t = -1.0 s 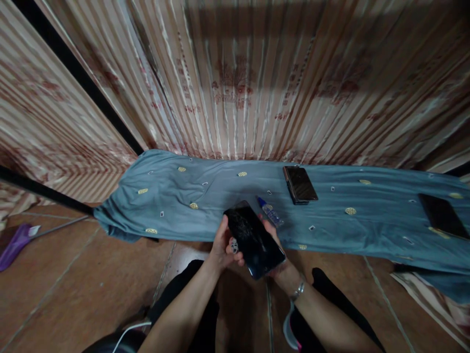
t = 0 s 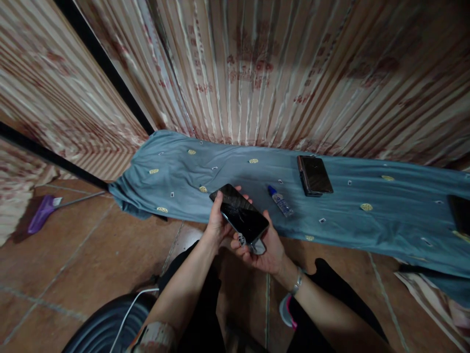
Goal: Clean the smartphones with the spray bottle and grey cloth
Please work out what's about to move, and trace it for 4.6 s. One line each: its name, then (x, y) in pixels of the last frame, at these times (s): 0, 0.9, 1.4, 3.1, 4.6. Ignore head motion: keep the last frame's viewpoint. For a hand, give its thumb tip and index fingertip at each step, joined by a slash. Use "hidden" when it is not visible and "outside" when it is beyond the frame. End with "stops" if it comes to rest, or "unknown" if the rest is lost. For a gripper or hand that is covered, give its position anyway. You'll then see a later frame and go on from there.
blue-purple smartphone with cracked screen: (239, 213) (233, 209) (233, 209) (247, 226) (248, 227)
small grey cloth: (253, 246) (251, 245) (262, 234) (243, 211) (258, 210)
left hand: (221, 190)/(240, 189) (220, 186)/(236, 181) (220, 187)/(238, 188) (234, 200)/(253, 209) (236, 199)/(256, 205)
right hand: (263, 211)/(238, 232) (255, 217)/(235, 236) (254, 219)/(255, 226) (246, 231)/(233, 215) (264, 221)/(253, 207)

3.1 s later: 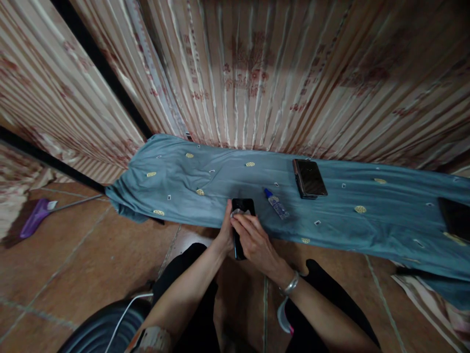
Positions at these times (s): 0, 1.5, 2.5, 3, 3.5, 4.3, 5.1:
blue-purple smartphone with cracked screen: (243, 228) (244, 230) (247, 238) (240, 221) (239, 224) (249, 236) (245, 234)
small grey cloth: (239, 214) (254, 213) (243, 219) (241, 230) (247, 233) (263, 213) (258, 220)
left hand: (230, 203)/(249, 212) (233, 202)/(252, 208) (240, 208)/(256, 213) (225, 199)/(249, 204) (227, 199)/(249, 210) (239, 207)/(260, 216) (236, 200)/(252, 200)
right hand: (242, 233)/(229, 218) (260, 223)/(249, 209) (250, 228)/(238, 213) (239, 251)/(226, 238) (255, 242)/(241, 230) (264, 213)/(257, 204) (253, 216)/(252, 214)

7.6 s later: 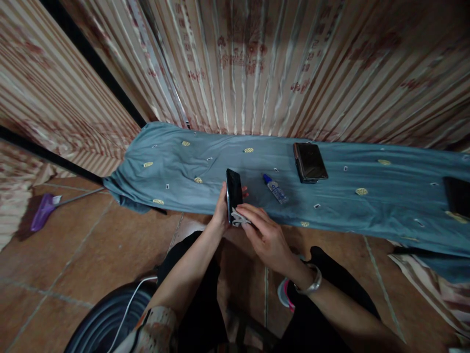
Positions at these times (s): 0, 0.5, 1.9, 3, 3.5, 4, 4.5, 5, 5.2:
blue-purple smartphone with cracked screen: (234, 196) (248, 208) hidden hidden (241, 224) (241, 241) (238, 210) (219, 203) (213, 202)
small grey cloth: (239, 218) (238, 202) (232, 219) (254, 195) (252, 198) (246, 210) (233, 210) (214, 222) (219, 217)
left hand: (224, 183)/(244, 186) (242, 199)/(252, 193) unknown
right hand: (244, 227)/(232, 212) (248, 216)/(234, 201) (239, 235)/(224, 228) (260, 203)/(249, 186) (259, 204)/(246, 188) (254, 226)/(242, 205) (240, 231)/(224, 215) (227, 247)/(205, 234) (230, 241)/(211, 226)

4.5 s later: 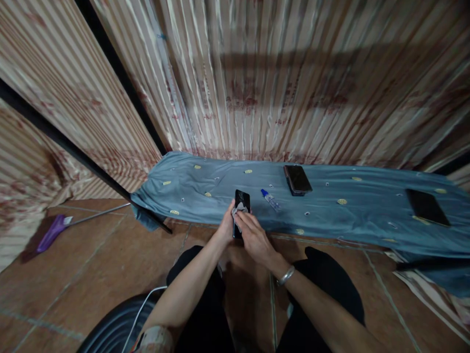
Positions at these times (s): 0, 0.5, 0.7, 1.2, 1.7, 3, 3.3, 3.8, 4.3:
blue-purple smartphone with cracked screen: (242, 214) (228, 208) (223, 207) (235, 217) (243, 229) (235, 211) (234, 210) (237, 212) (249, 222)
small grey cloth: (239, 211) (225, 219) (229, 215) (241, 210) (247, 199) (232, 223) (236, 225) (249, 221) (259, 211)
left hand: (235, 201)/(249, 207) (217, 198)/(234, 198) (212, 197)/(230, 195) (225, 204)/(244, 206) (237, 212)/(252, 213) (226, 202)/(242, 206) (223, 200)/(241, 202) (226, 200)/(247, 198) (241, 207)/(260, 207)
right hand: (245, 228)/(232, 214) (235, 240)/(219, 226) (238, 235)/(224, 220) (249, 222)/(238, 207) (251, 212)/(243, 197) (240, 245)/(226, 230) (244, 248)/(229, 233) (258, 238)/(246, 223) (264, 224)/(256, 209)

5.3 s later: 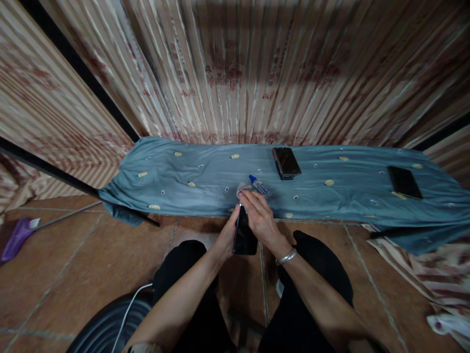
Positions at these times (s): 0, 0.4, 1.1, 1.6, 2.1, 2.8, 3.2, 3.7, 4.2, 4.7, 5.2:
blue-purple smartphone with cracked screen: (245, 228) (246, 226) (245, 222) (244, 228) (240, 216) (232, 209) (228, 207) (237, 211) (252, 203) (242, 204) (251, 218)
small grey cloth: (243, 191) (247, 195) (255, 192) (244, 192) (236, 207) (232, 225) (241, 222) (253, 236) (262, 218) (244, 215) (253, 199)
left hand: (241, 207)/(255, 205) (241, 207)/(256, 207) (238, 204)/(253, 201) (239, 205)/(254, 204) (223, 199)/(247, 201) (218, 195)/(242, 196) (217, 193)/(237, 196) (226, 196)/(242, 201) (252, 207)/(243, 197) (238, 197)/(249, 204) (249, 207)/(257, 209)
right hand: (246, 207)/(237, 193) (252, 205)/(243, 192) (256, 207)/(247, 192) (248, 208)/(238, 194) (241, 228)/(227, 215) (235, 243)/(223, 234) (247, 235)/(235, 227) (251, 222)/(248, 224) (255, 217)/(252, 217) (248, 233)/(243, 213) (256, 218)/(249, 199)

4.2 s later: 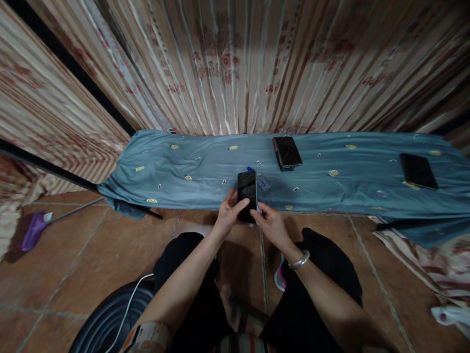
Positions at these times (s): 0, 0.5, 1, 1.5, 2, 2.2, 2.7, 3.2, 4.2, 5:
blue-purple smartphone with cracked screen: (248, 196) (238, 197) (247, 211) (245, 212) (252, 215) (251, 214) (250, 210) (250, 208) (236, 202) (231, 198)
small grey cloth: (258, 211) (238, 208) (248, 192) (245, 191) (254, 185) (256, 183) (256, 193) (256, 203) (254, 219) (242, 224)
left hand: (247, 200)/(239, 189) (233, 190)/(245, 197) (244, 200)/(253, 202) (245, 202)/(252, 206) (254, 209)/(256, 218) (252, 207)/(256, 215) (249, 205)/(254, 212) (250, 205)/(253, 205) (237, 200)/(238, 192) (234, 197)/(221, 185)
right hand: (250, 211)/(248, 210) (243, 227)/(236, 206) (252, 211)/(244, 192) (250, 213)/(241, 195) (258, 203)/(253, 183) (258, 203)/(256, 183) (260, 200)/(255, 186) (257, 203)/(250, 194) (249, 211)/(240, 205) (248, 223)/(236, 212)

